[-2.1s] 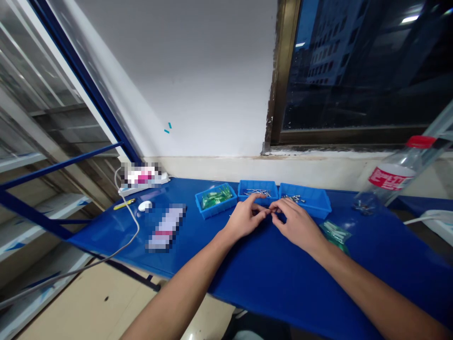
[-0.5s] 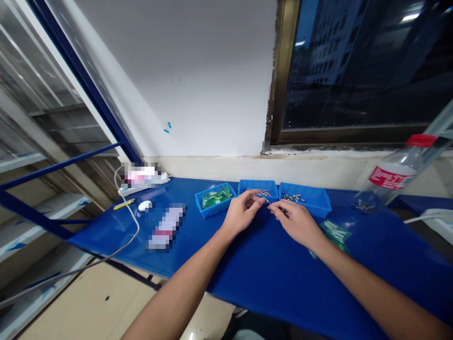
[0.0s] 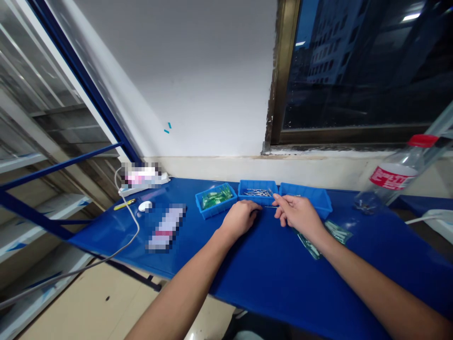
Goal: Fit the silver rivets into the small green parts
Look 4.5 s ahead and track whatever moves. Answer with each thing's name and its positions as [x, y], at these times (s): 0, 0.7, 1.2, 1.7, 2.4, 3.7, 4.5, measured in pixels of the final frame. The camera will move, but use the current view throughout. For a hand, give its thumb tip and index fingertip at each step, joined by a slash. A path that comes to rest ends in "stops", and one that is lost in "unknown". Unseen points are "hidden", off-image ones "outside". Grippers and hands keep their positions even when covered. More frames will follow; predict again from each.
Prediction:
silver rivet pin: [271, 194] hidden hidden hidden [270, 207] [267, 209] [270, 207]
left hand: [255, 213]/[264, 211] [259, 211]/[268, 210] [258, 214]/[269, 210] [258, 214]/[269, 209] [268, 210]/[274, 208] [266, 215]/[268, 192] [272, 207]/[271, 207]
right hand: [275, 195]/[273, 206] [276, 216]/[268, 216] [277, 217]/[267, 216] [278, 214]/[272, 216] [276, 210]/[272, 209] [271, 210]/[267, 207] [271, 211]/[267, 212]

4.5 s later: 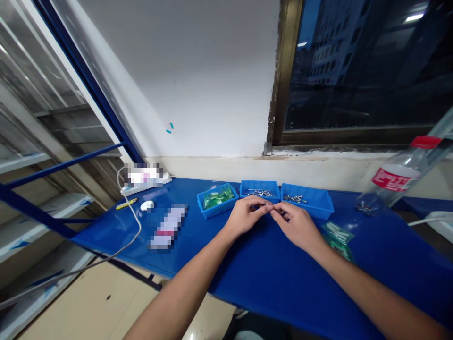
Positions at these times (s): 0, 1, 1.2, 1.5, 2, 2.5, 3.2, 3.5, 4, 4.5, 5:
silver rivet pin: [271, 207] [269, 208] [269, 208] [269, 208] [267, 209] [270, 203] [272, 200] [270, 192] [266, 208] [270, 208] [270, 208]
left hand: [273, 208]/[272, 208] [271, 208]/[271, 204] [270, 207]/[264, 203] [272, 213]/[264, 206] [267, 210]/[263, 201] [262, 216]/[268, 211] [259, 216]/[268, 213] [258, 214]/[267, 213] [267, 205]/[270, 204] [269, 213]/[273, 205] [269, 209]/[270, 199]
right hand: [272, 211]/[269, 213] [274, 211]/[271, 212] [273, 211]/[270, 210] [273, 209]/[269, 208] [272, 212]/[269, 217] [274, 207]/[272, 209] [277, 203]/[273, 206] [276, 198]/[273, 207] [268, 212]/[270, 210] [272, 208]/[272, 208] [273, 210]/[269, 201]

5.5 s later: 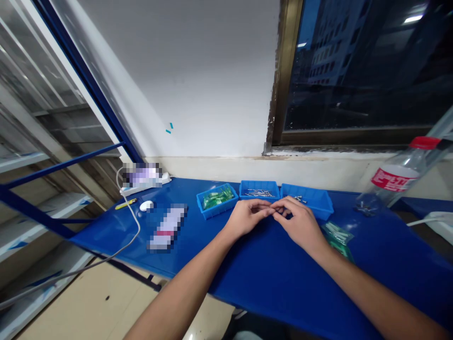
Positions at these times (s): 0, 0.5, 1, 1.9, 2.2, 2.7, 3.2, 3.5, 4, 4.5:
silver rivet pin: [273, 209] [269, 212] [272, 213] [271, 191] hidden hidden hidden hidden [273, 207] [272, 208]
left hand: [274, 212]/[274, 208] [267, 217]/[267, 203] [270, 221]/[277, 195] [260, 210]/[267, 208] [256, 198]/[261, 195] [259, 202]/[264, 200] [263, 207]/[267, 207] [264, 209]/[269, 209] [274, 211]/[277, 207] [269, 213]/[271, 208]
right hand: [275, 211]/[272, 211] [271, 212]/[269, 214] [276, 216]/[277, 217] [273, 199]/[271, 208] [256, 225]/[248, 222] [266, 226]/[256, 228] [274, 220]/[262, 219] [277, 218]/[264, 219] [278, 210]/[271, 207] [274, 211]/[273, 209]

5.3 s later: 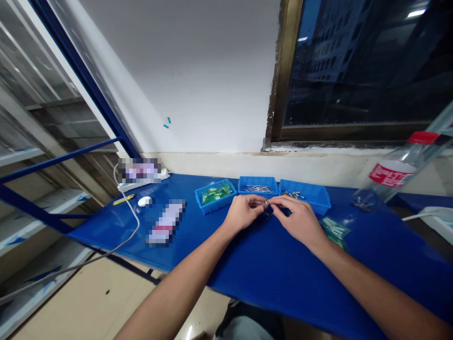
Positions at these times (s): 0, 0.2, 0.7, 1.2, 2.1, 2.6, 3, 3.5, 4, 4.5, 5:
left hand: [267, 208]/[269, 204] [265, 210]/[270, 208] [267, 207]/[268, 196] [266, 217]/[273, 214] [273, 207]/[272, 209] [263, 210]/[270, 206] [271, 206]/[271, 209] [265, 210]/[269, 208] [271, 205]/[269, 207] [265, 213]/[269, 209] [267, 209]/[270, 204]
right hand: [274, 205]/[267, 205] [271, 206]/[270, 206] [277, 202]/[274, 196] [287, 195]/[283, 182] [275, 207]/[270, 205] [271, 208]/[270, 205] [274, 207]/[270, 205] [271, 206]/[270, 204] [273, 207]/[269, 206] [271, 207]/[269, 207] [275, 205]/[269, 204]

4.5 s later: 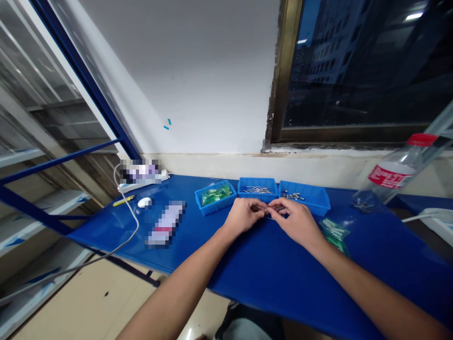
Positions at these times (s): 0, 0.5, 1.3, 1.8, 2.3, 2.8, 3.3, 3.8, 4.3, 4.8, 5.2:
silver rivet pin: [273, 219] [273, 219] [274, 220] [273, 217] [269, 205] [268, 203] [269, 204] [272, 195] [263, 197] hidden hidden
left hand: [265, 214]/[269, 210] [267, 210]/[270, 205] [270, 221]/[277, 223] [267, 221]/[271, 215] [267, 208]/[269, 204] [269, 205]/[263, 200] [269, 206]/[261, 195] [261, 196]/[259, 188] [249, 185]/[258, 192] [254, 188]/[261, 196] [256, 190]/[260, 199]
right hand: [271, 209]/[269, 208] [275, 206]/[269, 205] [286, 197]/[285, 193] [281, 199]/[277, 197] [275, 206]/[271, 207] [272, 206]/[270, 203] [271, 207]/[268, 208] [278, 197]/[278, 199] [265, 199]/[266, 209] [249, 232]/[234, 228] [258, 222]/[247, 220]

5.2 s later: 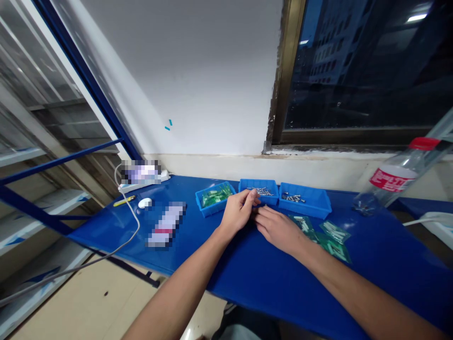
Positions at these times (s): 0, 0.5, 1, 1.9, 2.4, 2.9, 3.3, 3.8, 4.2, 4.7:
left hand: [257, 192]/[261, 201] [260, 194]/[262, 205] [263, 206]/[267, 207] [269, 208]/[273, 204] [269, 210]/[272, 208] [266, 210]/[269, 203] [271, 209]/[273, 208] [266, 209]/[269, 197] [261, 196]/[262, 192] [262, 198]/[264, 194]
right hand: [259, 224]/[248, 222] [266, 220]/[261, 225] [270, 214]/[264, 216] [273, 207]/[271, 200] [274, 209]/[268, 208] [273, 212]/[269, 207] [274, 210]/[269, 208] [274, 208]/[272, 204] [280, 207]/[273, 204] [264, 228]/[262, 231]

